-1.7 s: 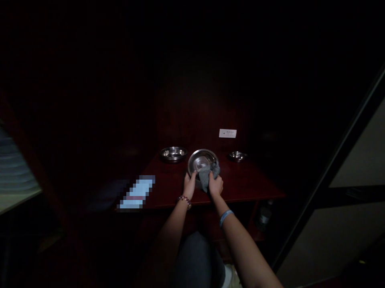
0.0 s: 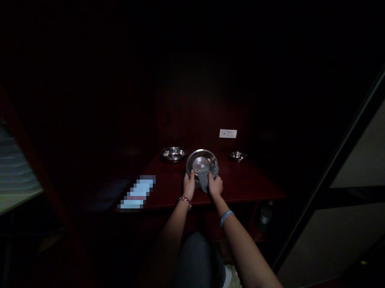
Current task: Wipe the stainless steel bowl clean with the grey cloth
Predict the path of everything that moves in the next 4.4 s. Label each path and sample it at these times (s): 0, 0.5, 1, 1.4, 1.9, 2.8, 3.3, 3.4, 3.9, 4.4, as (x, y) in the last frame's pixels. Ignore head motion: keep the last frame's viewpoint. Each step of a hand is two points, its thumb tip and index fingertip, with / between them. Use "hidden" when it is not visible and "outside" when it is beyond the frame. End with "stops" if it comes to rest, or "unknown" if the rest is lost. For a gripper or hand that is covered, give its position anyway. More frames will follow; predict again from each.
grey cloth: (207, 175) (206, 175) (214, 170) (211, 171) (208, 171) (199, 171) (199, 169) (199, 169) (201, 168) (206, 170)
left hand: (194, 170)/(194, 168) (187, 169)/(189, 167) (189, 170)/(190, 167) (190, 169)/(192, 167) (186, 170)/(187, 166) (184, 170)/(184, 167) (187, 169)/(188, 167) (188, 169)/(189, 167) stops
right hand: (211, 173)/(211, 177) (209, 173)/(210, 176) (219, 170)/(220, 170) (214, 169)/(225, 170) (207, 173)/(207, 172) (192, 181)/(191, 176) (194, 179)/(190, 174) (193, 179)/(190, 174) (196, 177)/(194, 168) (200, 175)/(200, 168)

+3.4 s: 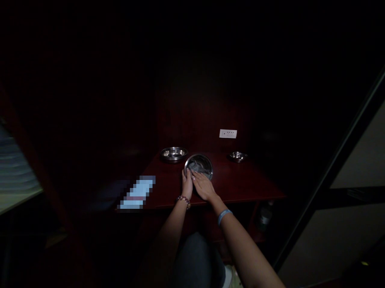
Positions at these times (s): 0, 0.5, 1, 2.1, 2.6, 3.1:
left hand: (188, 169)/(189, 167) (192, 169)/(194, 167) (189, 169)/(191, 167) (183, 171)/(183, 167) (181, 171)/(180, 169) (184, 170)/(182, 167)
right hand: (193, 179)/(190, 174) (196, 177)/(194, 168) (200, 175)/(200, 168) (195, 177)/(194, 180) (190, 182)/(187, 179) (198, 177)/(198, 180)

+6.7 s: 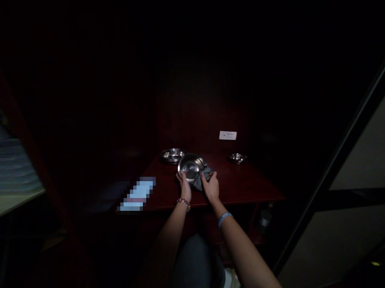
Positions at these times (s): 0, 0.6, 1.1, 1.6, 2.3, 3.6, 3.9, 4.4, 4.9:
stainless steel bowl: (192, 169) (195, 169) (197, 169) (206, 166) stops
grey cloth: (203, 177) (204, 177) (204, 178) (212, 175) stops
right hand: (204, 174)/(208, 176) (207, 173)/(208, 177) (202, 177)/(207, 176) (211, 174)/(215, 171) (209, 174)/(213, 171) (213, 174)/(215, 171) stops

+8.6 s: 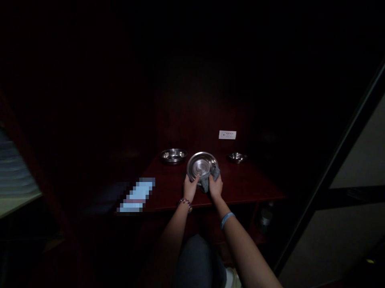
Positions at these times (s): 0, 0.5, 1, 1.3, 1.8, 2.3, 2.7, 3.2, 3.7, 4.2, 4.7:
left hand: (199, 175)/(195, 171) (196, 176)/(189, 169) (199, 176)/(192, 168) (198, 176)/(192, 168) (192, 172)/(192, 167) (203, 176)/(193, 168) (200, 176)/(195, 168) (190, 171)/(193, 170) (197, 174)/(191, 168) (198, 174)/(190, 167) (191, 171)/(192, 167)
right hand: (211, 176)/(214, 172) (210, 176)/(213, 172) (211, 176)/(214, 172) (210, 176)/(213, 173) (210, 176)/(213, 172) (213, 175)/(215, 172) (212, 175)/(214, 172) (210, 174)/(213, 170) (211, 175)/(213, 172) (208, 175)/(207, 180) (207, 175)/(206, 179)

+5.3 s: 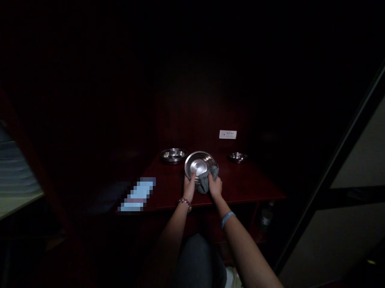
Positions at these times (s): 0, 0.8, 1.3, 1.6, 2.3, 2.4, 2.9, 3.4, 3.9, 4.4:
grey cloth: (207, 179) (208, 177) (208, 178) (208, 179) (206, 178) (205, 177) (209, 176) (216, 170) (213, 170) (211, 170)
left hand: (195, 171)/(192, 167) (198, 175)/(191, 169) (194, 172)/(193, 168) (189, 170)/(190, 167) (190, 171)/(193, 168) (190, 171)/(193, 169) (192, 171)/(189, 168) (187, 170)/(197, 175) (190, 171)/(195, 171) (188, 174)/(191, 175)
right hand: (210, 174)/(208, 178) (211, 174)/(209, 177) (210, 173)/(209, 176) (210, 174)/(209, 176) (209, 173)/(209, 173) (209, 173)/(209, 172) (213, 174)/(211, 173) (217, 179)/(219, 168) (214, 178)/(213, 166) (211, 179)/(211, 165)

